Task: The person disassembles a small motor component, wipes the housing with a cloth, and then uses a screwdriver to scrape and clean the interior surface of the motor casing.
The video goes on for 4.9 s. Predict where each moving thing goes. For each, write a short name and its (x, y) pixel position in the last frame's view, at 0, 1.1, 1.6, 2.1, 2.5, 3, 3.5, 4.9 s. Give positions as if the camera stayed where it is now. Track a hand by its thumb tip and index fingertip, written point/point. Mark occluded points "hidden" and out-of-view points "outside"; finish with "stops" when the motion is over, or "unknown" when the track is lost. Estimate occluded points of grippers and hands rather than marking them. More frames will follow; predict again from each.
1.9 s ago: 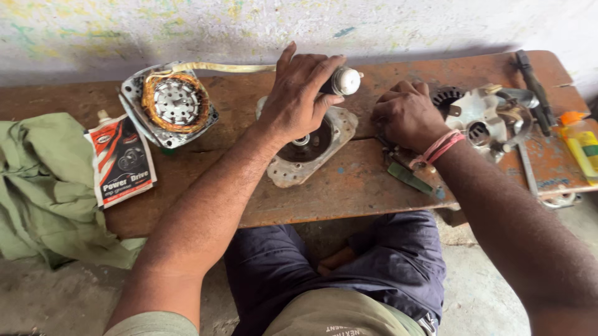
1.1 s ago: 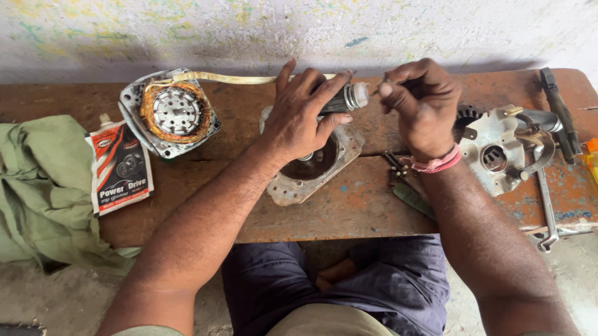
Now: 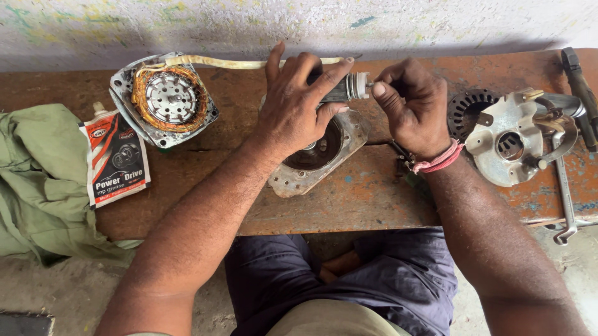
grey cylindrical motor rotor: (335, 90) (332, 89) (330, 88) (330, 88) (331, 89) (330, 89) (334, 93) (410, 77)
left hand: (343, 113)/(352, 62) (340, 110)/(348, 66) (341, 109)/(346, 64) (340, 110)/(347, 66) (339, 112)/(347, 68) (339, 110)/(345, 66) (341, 115)/(350, 72) (331, 87)/(325, 47)
right hand: (375, 84)/(384, 88) (374, 81)/(378, 96) (376, 79)/(373, 94) (368, 91)/(375, 88) (371, 83)/(375, 95) (368, 83)/(372, 90) (370, 78)/(381, 99) (426, 88)/(434, 63)

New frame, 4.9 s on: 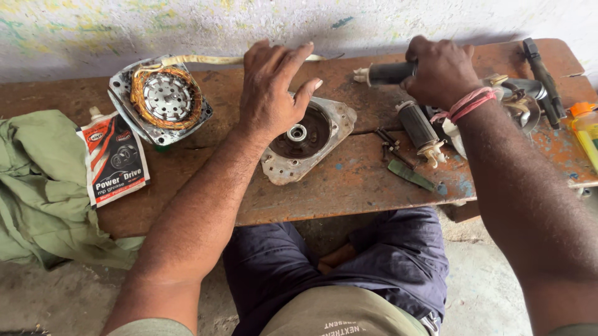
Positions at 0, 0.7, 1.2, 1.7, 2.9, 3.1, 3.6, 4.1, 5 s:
olive green cloth: (49, 189) (49, 189) (62, 195) hidden (370, 187) (341, 198) (346, 216) (353, 210) (332, 192)
left hand: (317, 84)/(310, 47) (240, 64)/(236, 50) (33, 122)/outside unknown
right hand: (406, 83)/(412, 60) (376, 110)/(381, 98) (375, 106)/(380, 95) (379, 103)/(385, 93) (406, 114)/(406, 100) (319, 121)/(342, 89) (326, 166)/(349, 141) (324, 156)/(349, 135) (305, 112)/(299, 97)

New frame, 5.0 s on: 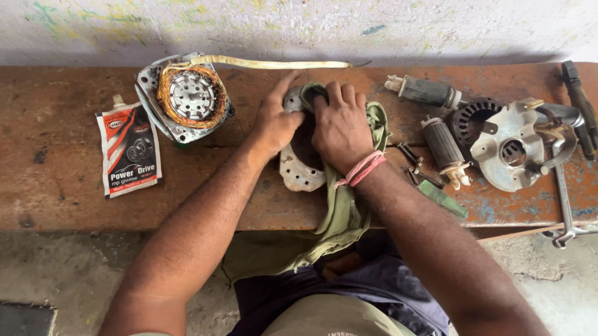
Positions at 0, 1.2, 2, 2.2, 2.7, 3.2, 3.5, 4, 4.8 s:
olive green cloth: (344, 201) (344, 202) (347, 199) (351, 186) (353, 207) (348, 208) (349, 215) (358, 202) (350, 200)
triangular metal motor housing: (313, 140) (316, 139) (323, 140) (324, 140) (326, 138) (323, 136) (326, 137) (326, 137) (325, 110)
left hand: (299, 117)/(297, 73) (300, 120)/(289, 60) (304, 117)/(291, 59) (306, 117)/(295, 53) (308, 115)/(295, 51) (308, 112)/(295, 56) (308, 116)/(292, 58) (308, 112)/(296, 57) (314, 112)/(322, 91)
right hand: (324, 117)/(319, 101) (325, 115)/(313, 89) (341, 118)/(330, 108) (363, 94)/(359, 86) (327, 161)/(318, 154) (327, 133)/(332, 116) (309, 170)/(333, 131) (350, 140)/(354, 127) (330, 126)/(327, 112)

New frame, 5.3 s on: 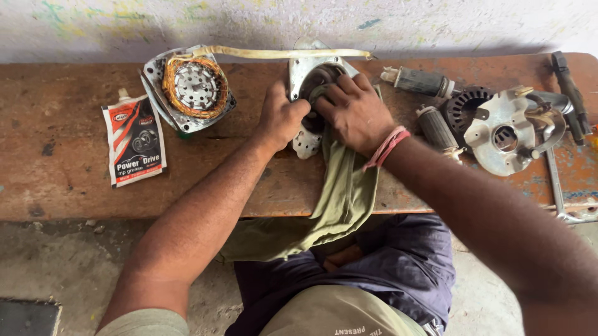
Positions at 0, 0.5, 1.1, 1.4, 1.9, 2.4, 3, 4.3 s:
olive green cloth: (346, 187) (353, 178) (347, 188) (347, 191) (346, 193) (344, 194) (339, 183) (328, 185)
left hand: (305, 104)/(313, 74) (301, 101)/(305, 89) (301, 104)/(305, 93) (302, 105)/(308, 91) (300, 106)/(304, 94) (301, 106)/(304, 90) (304, 106)/(307, 78) (303, 103)/(305, 80)
right hand: (331, 114)/(325, 104) (379, 73)/(375, 76) (328, 95)/(342, 81) (316, 115)/(319, 102) (326, 108)/(320, 102) (320, 104)/(319, 98) (324, 92)/(331, 90) (320, 93)/(327, 93)

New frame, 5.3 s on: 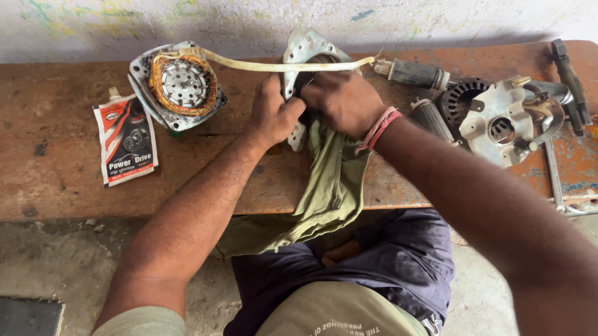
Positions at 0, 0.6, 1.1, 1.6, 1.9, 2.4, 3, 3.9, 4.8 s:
left hand: (296, 99)/(300, 80) (291, 95)/(296, 69) (289, 100)/(297, 75) (295, 101)/(301, 80) (297, 100)/(301, 80) (298, 98)/(303, 78) (302, 100)/(305, 76) (305, 101)/(306, 64) (299, 86)/(295, 68)
right hand: (321, 103)/(314, 95) (347, 127)/(352, 117) (345, 128)/(348, 122) (334, 100)/(335, 96) (324, 97)/(323, 88) (336, 100)/(325, 88) (320, 89)/(325, 83) (322, 108)/(312, 93) (370, 146)/(376, 138)

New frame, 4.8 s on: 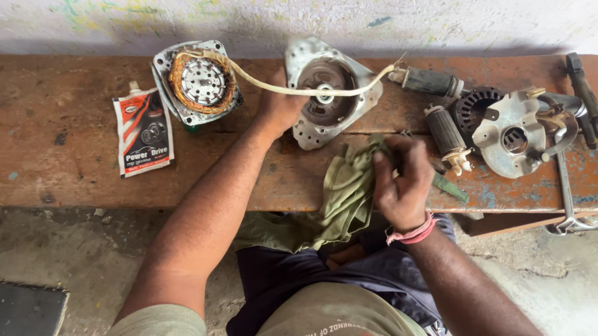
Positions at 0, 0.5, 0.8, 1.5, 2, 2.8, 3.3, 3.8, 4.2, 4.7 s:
olive green cloth: (346, 191) (340, 198) (343, 192) (209, 160) (103, 135) stops
triangular metal motor housing: (326, 92) (317, 94) (312, 95) (312, 95) (312, 95) (312, 98) (319, 122) (327, 130) stops
small flat green strip: (448, 188) (448, 188) (448, 188) (442, 183) (437, 179) (442, 185) (393, 150) (380, 133) hidden hidden
left hand: (311, 89)/(307, 71) (286, 89)/(270, 65) (325, 188)/(314, 160) unknown
right hand: (380, 150)/(387, 142) (370, 158)/(375, 147) (374, 154)/(374, 139) (403, 183)/(402, 179) (432, 184)/(438, 178) (449, 184)/(451, 187) (393, 159)/(400, 145) (368, 130)/(378, 129) (362, 136)/(380, 141) (358, 123)/(381, 130)

